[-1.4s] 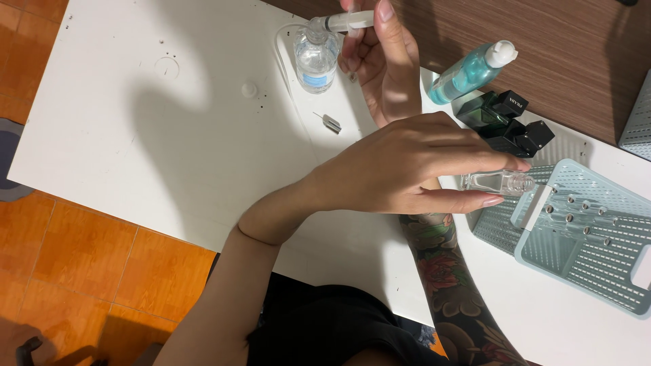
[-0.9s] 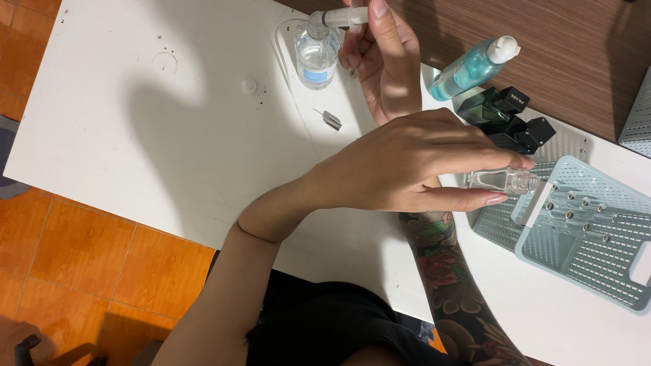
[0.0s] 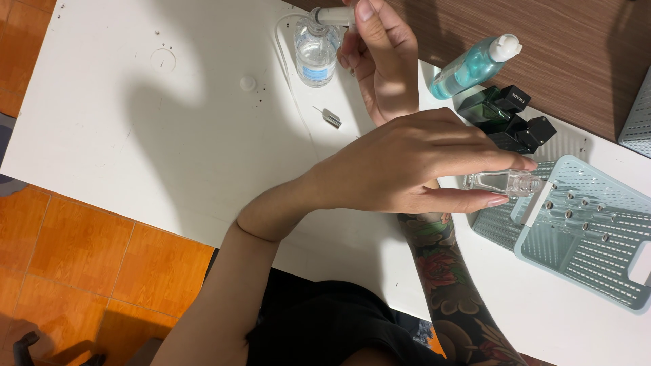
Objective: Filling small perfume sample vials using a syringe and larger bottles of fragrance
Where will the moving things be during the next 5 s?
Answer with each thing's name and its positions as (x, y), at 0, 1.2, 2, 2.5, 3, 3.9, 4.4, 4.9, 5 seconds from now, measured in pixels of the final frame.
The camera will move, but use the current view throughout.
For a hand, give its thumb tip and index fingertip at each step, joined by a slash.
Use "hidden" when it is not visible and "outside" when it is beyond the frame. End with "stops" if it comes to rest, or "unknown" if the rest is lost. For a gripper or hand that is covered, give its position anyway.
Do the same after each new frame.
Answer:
clear plastic syringe: (336, 16) hidden hidden (476, 195) hidden hidden hidden hidden hidden
small clear glass vial: (503, 183) (491, 144) (499, 153) (497, 152) (498, 164) (508, 166) stops
silver spray cap: hidden hidden hidden hidden (630, 193) (618, 183) stops
left hand: (493, 201)/(527, 166) (488, 156)/(493, 135) (500, 167)/(528, 136) (492, 167)/(522, 136) (498, 176)/(520, 152) (509, 180)/(526, 158) stops
right hand: (363, 7)/(351, 26) (429, 155)/(438, 147) (436, 124)/(436, 114) (469, 119)/(472, 110) (627, 198)/(636, 167) (614, 190)/(637, 152) (603, 192)/(630, 154) stops

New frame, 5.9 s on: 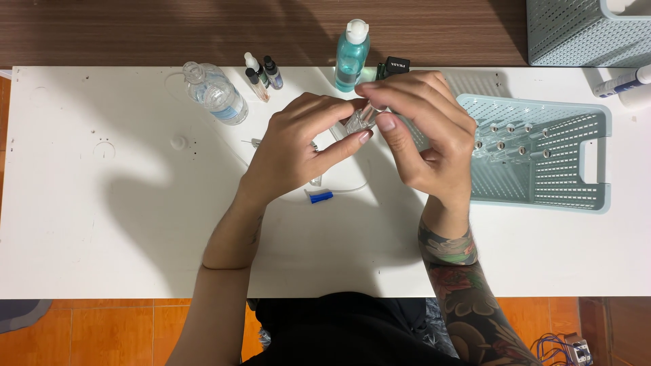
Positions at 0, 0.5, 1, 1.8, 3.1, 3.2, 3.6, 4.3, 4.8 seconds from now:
small clear glass vial: (351, 125) (354, 123) (355, 121) (356, 115) (528, 164) (538, 167) (490, 167) (488, 164) (480, 163)
silver spray cap: (368, 114) (370, 113) (374, 108) (370, 103) hidden hidden (505, 166) (497, 163) (488, 163)
left hand: (363, 133)/(359, 116) (363, 134)/(361, 117) (366, 133)/(369, 111) (368, 122)/(357, 120) (335, 121)/(329, 77) (332, 121)/(330, 79) (327, 122)/(327, 82) (324, 106)/(316, 71) (323, 113)/(325, 91)
right hand: (379, 113)/(367, 92) (371, 114)/(368, 98) (377, 115)/(376, 81) (371, 106)/(366, 88) unknown

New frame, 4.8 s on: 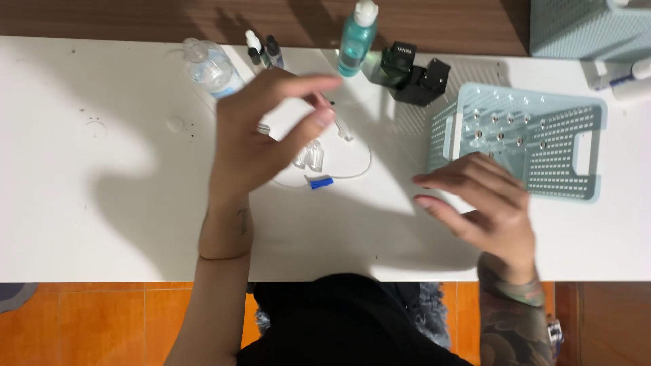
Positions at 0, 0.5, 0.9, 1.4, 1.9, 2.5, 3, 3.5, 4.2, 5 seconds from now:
small clear glass vial: (476, 157) (469, 156) (462, 156) stops
silver spray cap: (483, 157) (475, 157) (468, 156) stops
left hand: (329, 105)/(333, 83) (362, 243)/(385, 256) (346, 262)/(367, 299) (324, 271)/(359, 297) (333, 272)/(369, 298) (340, 270)/(370, 300) (348, 268)/(371, 302) (341, 274)/(372, 304) (358, 264)/(382, 298) (353, 275)/(378, 306)
right hand: (420, 197)/(423, 187) (491, 160)/(478, 147) (528, 172)/(505, 150) (550, 186)/(527, 144) (537, 186)/(519, 143) (532, 177)/(506, 143) (524, 173)/(498, 140) (524, 172)/(499, 138) (507, 168)/(488, 136) (512, 172)/(491, 138)

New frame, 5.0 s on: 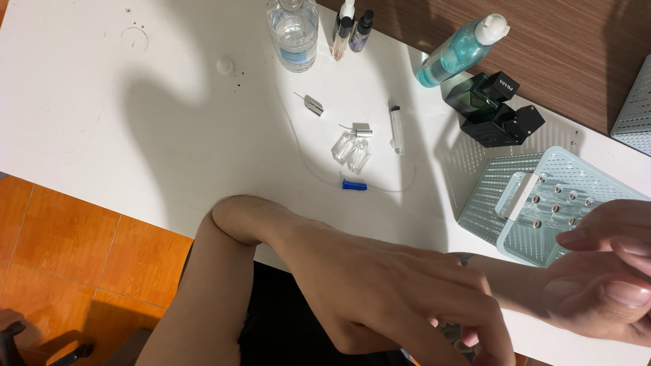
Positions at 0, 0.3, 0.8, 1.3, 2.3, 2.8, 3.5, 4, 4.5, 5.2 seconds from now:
clear plastic syringe: (397, 128) (397, 128) (397, 128) (397, 128) (397, 128) (397, 128) (397, 128) (398, 124) (392, 126) (378, 122)
thin clear tube with blue connector: (354, 185) (354, 185) (354, 185) (354, 185) (354, 185) (354, 185) (354, 185) (419, 200) (413, 195) (456, 175)
left hand: (441, 347)/outside (448, 330)/outside (446, 250)/(501, 315) (504, 176)/(553, 155) (373, 301)/(387, 284) unknown
right hand: (640, 286)/(621, 235) (639, 281)/(615, 233) (640, 284)/(620, 238) outside outside outside outside (433, 139)/(432, 127) (416, 128)/(422, 116) (396, 135)/(399, 122)

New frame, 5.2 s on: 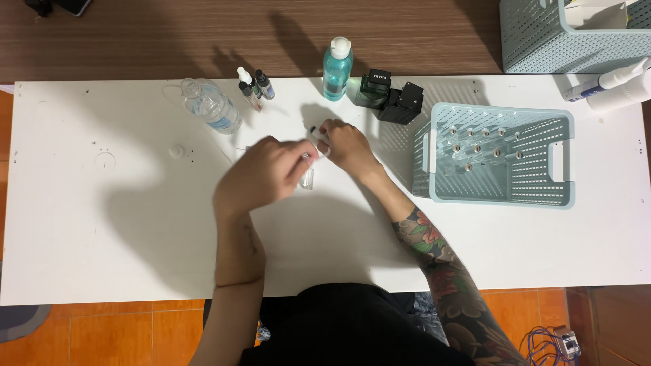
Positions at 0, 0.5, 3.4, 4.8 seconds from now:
clear plastic syringe: (320, 139) (362, 97) (614, 241) (371, 112)
thin clear tube with blue connector: (321, 155) (233, 124) (278, 105) (319, 110)
left hand: (309, 163)/(306, 166) (255, 99)/(267, 98) (249, 104)/(269, 106) (307, 108)/(313, 108)
right hand: (324, 144)/(323, 133) (352, 97)/(358, 84) (606, 215)/(580, 218) (370, 118)/(371, 102)

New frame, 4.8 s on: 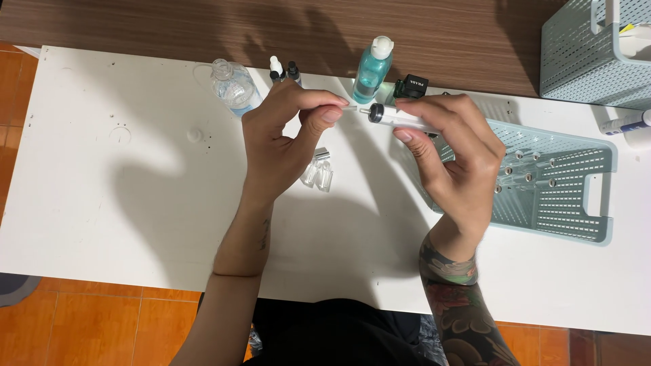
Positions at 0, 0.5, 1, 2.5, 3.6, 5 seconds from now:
clear plastic syringe: (401, 118) (400, 118) (402, 124) (404, 128) (489, 84) (506, 74)
thin clear tube with blue connector: (349, 108) (356, 111) (362, 121) (369, 124) (337, 94) (365, 98)
left hand: (335, 105)/(341, 106) (344, 112)/(346, 106) (350, 117)/(351, 118) (358, 121)/(359, 121) (350, 99)/(349, 86) (303, 95)/(305, 104)
right hand: (400, 124)/(404, 107) (402, 122)/(402, 107) (409, 126)/(402, 114) (410, 132)/(404, 117) (492, 88)/(506, 73) (510, 80)/(524, 67)

